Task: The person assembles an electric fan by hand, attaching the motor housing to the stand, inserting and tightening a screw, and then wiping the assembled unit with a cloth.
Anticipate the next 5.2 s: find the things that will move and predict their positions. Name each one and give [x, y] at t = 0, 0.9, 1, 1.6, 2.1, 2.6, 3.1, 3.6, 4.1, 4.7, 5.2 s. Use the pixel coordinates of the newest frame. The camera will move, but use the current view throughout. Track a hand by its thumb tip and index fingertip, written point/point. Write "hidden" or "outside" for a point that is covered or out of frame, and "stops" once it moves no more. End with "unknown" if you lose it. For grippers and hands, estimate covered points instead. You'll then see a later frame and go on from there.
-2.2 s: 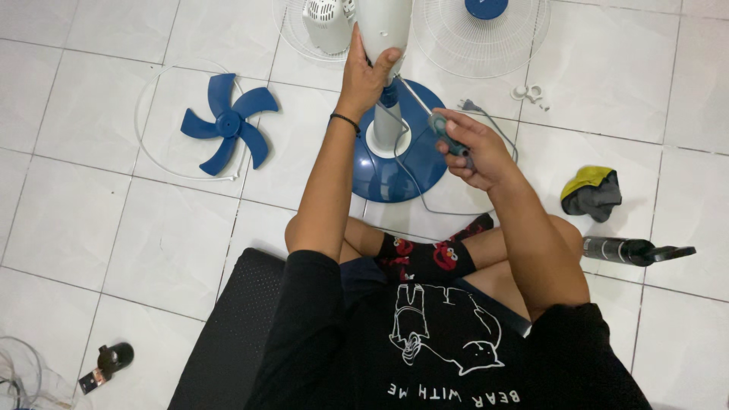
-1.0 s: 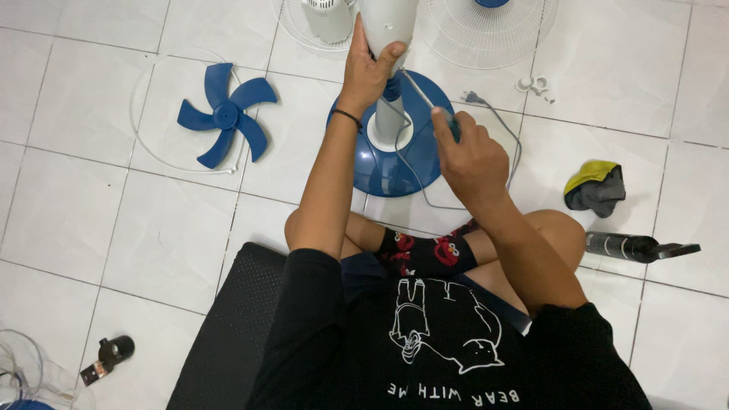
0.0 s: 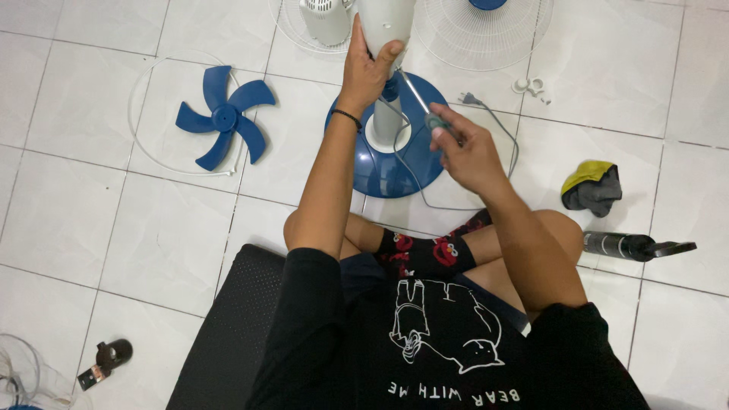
right hand: [436, 132]/[437, 109] [442, 128]/[436, 108] [439, 130]/[431, 112] [439, 131]/[431, 107] [436, 137]/[428, 114] [450, 115]/[436, 100] [427, 131]/[426, 105] stops

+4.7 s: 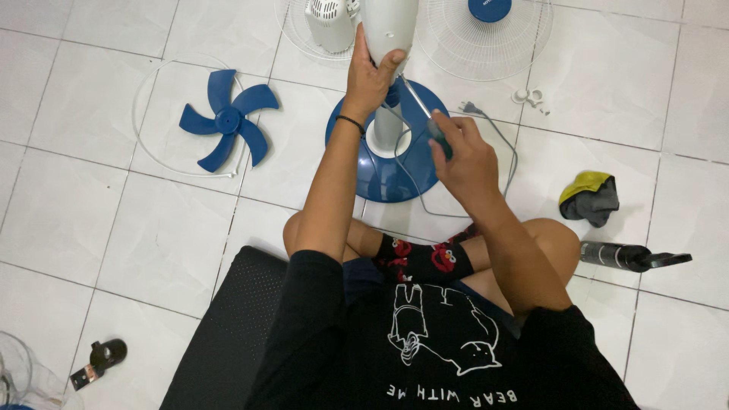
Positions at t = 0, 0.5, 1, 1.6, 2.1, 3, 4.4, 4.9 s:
green-handled screwdriver: [434, 125] [435, 124] [432, 124] [436, 120] [434, 125] [436, 124] [456, 194] [456, 194]
left hand: [403, 56]/[380, 13] [402, 54]/[378, 16] [403, 55]/[379, 15] [401, 53]/[379, 17] [402, 55]/[379, 16] [402, 55]/[381, 19] [398, 64]/[391, 32] [413, 88]/[413, 79]
right hand: [432, 142]/[435, 112] [432, 137]/[434, 110] [428, 142]/[436, 106] [435, 131]/[430, 109] [427, 139]/[436, 103] [433, 137]/[432, 117] [438, 109]/[445, 85] [381, 25]/outside

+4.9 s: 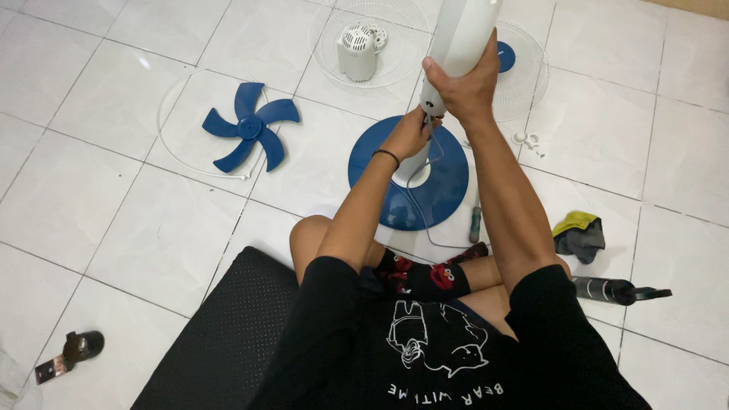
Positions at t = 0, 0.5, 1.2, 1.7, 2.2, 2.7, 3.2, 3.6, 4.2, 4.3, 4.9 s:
white and blue pedestal fan body: [425, 130] [429, 126] [430, 133] [439, 135] [435, 136] [440, 132] [439, 133] [441, 134] [439, 150] stops
left hand: [436, 122]/[436, 114] [421, 119]/[427, 85] [476, 57]/[461, 6] [507, 64]/[459, 24] [468, 102]/[463, 55] [451, 121]/[450, 65] [455, 117]/[450, 69] [457, 117]/[455, 70] [408, 177]/[405, 158] [411, 198]/[409, 181] [410, 229]/[402, 210]
right hand: [426, 62]/[466, 23] [442, 79]/[469, 46] [432, 113]/[470, 71] [430, 102]/[482, 59] [441, 125]/[466, 95] [447, 75]/[507, 45] [437, 85]/[503, 52] [445, 97]/[509, 52] [456, 186]/[472, 163] [445, 187]/[457, 167] [487, 237]/[495, 238]

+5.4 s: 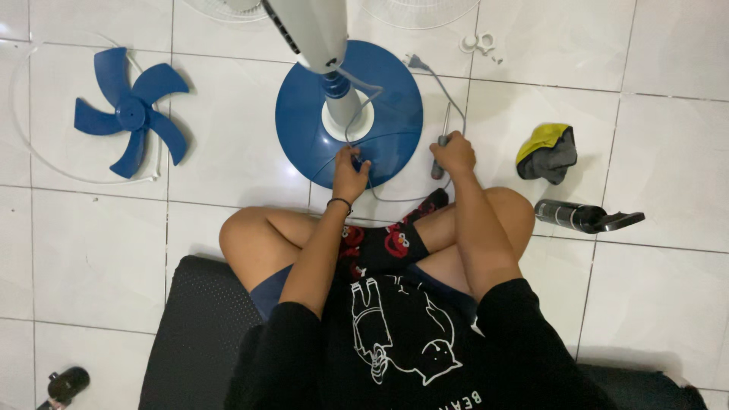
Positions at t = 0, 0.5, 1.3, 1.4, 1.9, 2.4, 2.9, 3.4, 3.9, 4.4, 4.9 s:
white and blue pedestal fan body: [335, 83] [335, 83] [326, 43] [332, 50] [325, 68] [328, 76] [408, 95] [442, 116] [472, 105] [479, 94] [483, 90]
green-handled screwdriver: [442, 142] [481, 114] [487, 124] stops
left hand: [369, 163]/[357, 148] [362, 164]/[356, 155] outside outside outside unknown
right hand: [433, 148]/[448, 142] [478, 117]/[495, 110] [341, 91]/[362, 59] [331, 87]/[352, 59] [326, 95]/[346, 60] [350, 101]/[348, 62] [446, 101]/[447, 68] [481, 127]/[480, 101] [508, 111]/[513, 88] [512, 112]/[529, 80] [495, 107]/[514, 74]

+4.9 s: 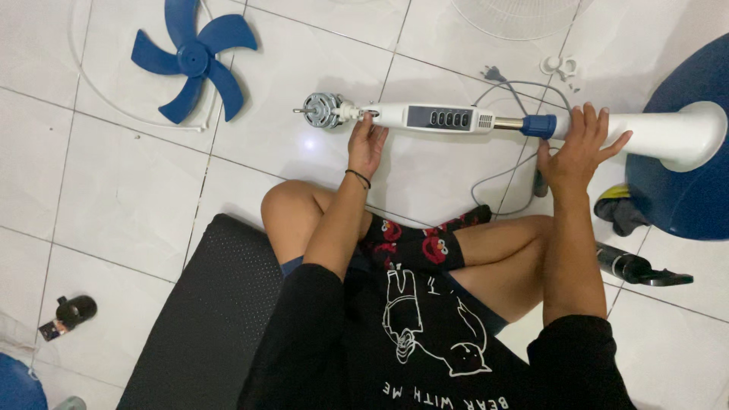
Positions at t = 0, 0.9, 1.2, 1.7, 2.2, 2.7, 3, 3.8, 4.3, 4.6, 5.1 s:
white and blue pedestal fan body: [538, 125] [547, 126] [547, 126] [547, 126] [547, 126] [547, 126] [547, 126] [547, 126] [547, 126] [547, 126] [561, 108]
yellow and grey cloth: [617, 208] [617, 208] [617, 208] [617, 208] [617, 208] [617, 208] [713, 186] [493, 194] [449, 174] [423, 108] [423, 85]
left hand: [365, 116]/[369, 113] [377, 134]/[377, 131] [364, 156]/[364, 149] [317, 160]/[323, 167] [363, 143]/[361, 137] [380, 74]/[378, 65] [425, 111]/[424, 100] [437, 191]/[441, 174] [390, 157]/[385, 138] [390, 132]/[381, 123] [390, 97]/[392, 96]
right hand: [544, 145]/[575, 116] [514, 152]/[524, 132] [467, 169]/[463, 161] [452, 183]/[449, 178] [590, 196]/[597, 189] [604, 197]/[605, 193] [602, 193]/[610, 199] [471, 207]/[478, 201] [477, 181]/[477, 175] [424, 153]/[437, 127] [419, 146]/[426, 117]

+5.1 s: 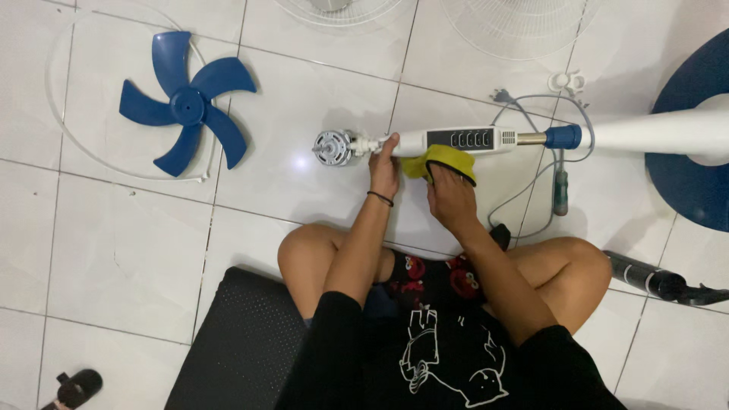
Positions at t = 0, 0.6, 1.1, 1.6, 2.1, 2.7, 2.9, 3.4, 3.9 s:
white and blue pedestal fan body: [563, 137] [573, 194] [569, 180] [563, 185] [563, 185] [561, 187] [557, 183] [540, 173] [553, 167]
yellow and grey cloth: [442, 165] [452, 208] [484, 204] [500, 195] [457, 211] [515, 208] [485, 213] [426, 209] [434, 211]
left hand: [394, 138]/[396, 136] [393, 185]/[385, 170] [381, 188]/[371, 174] [367, 189]/[358, 173] [371, 194]/[362, 180] [363, 199]/[353, 184] [365, 195]/[354, 181] [345, 178]/[328, 163] [338, 154]/[324, 132]
right hand: [429, 186]/[433, 160] [420, 219]/[432, 198] [428, 213]/[434, 177] [454, 197]/[485, 174] [409, 209]/[407, 197] [466, 196]/[477, 183] [431, 203]/[431, 190] [423, 221]/[433, 194] [615, 271]/[665, 296]

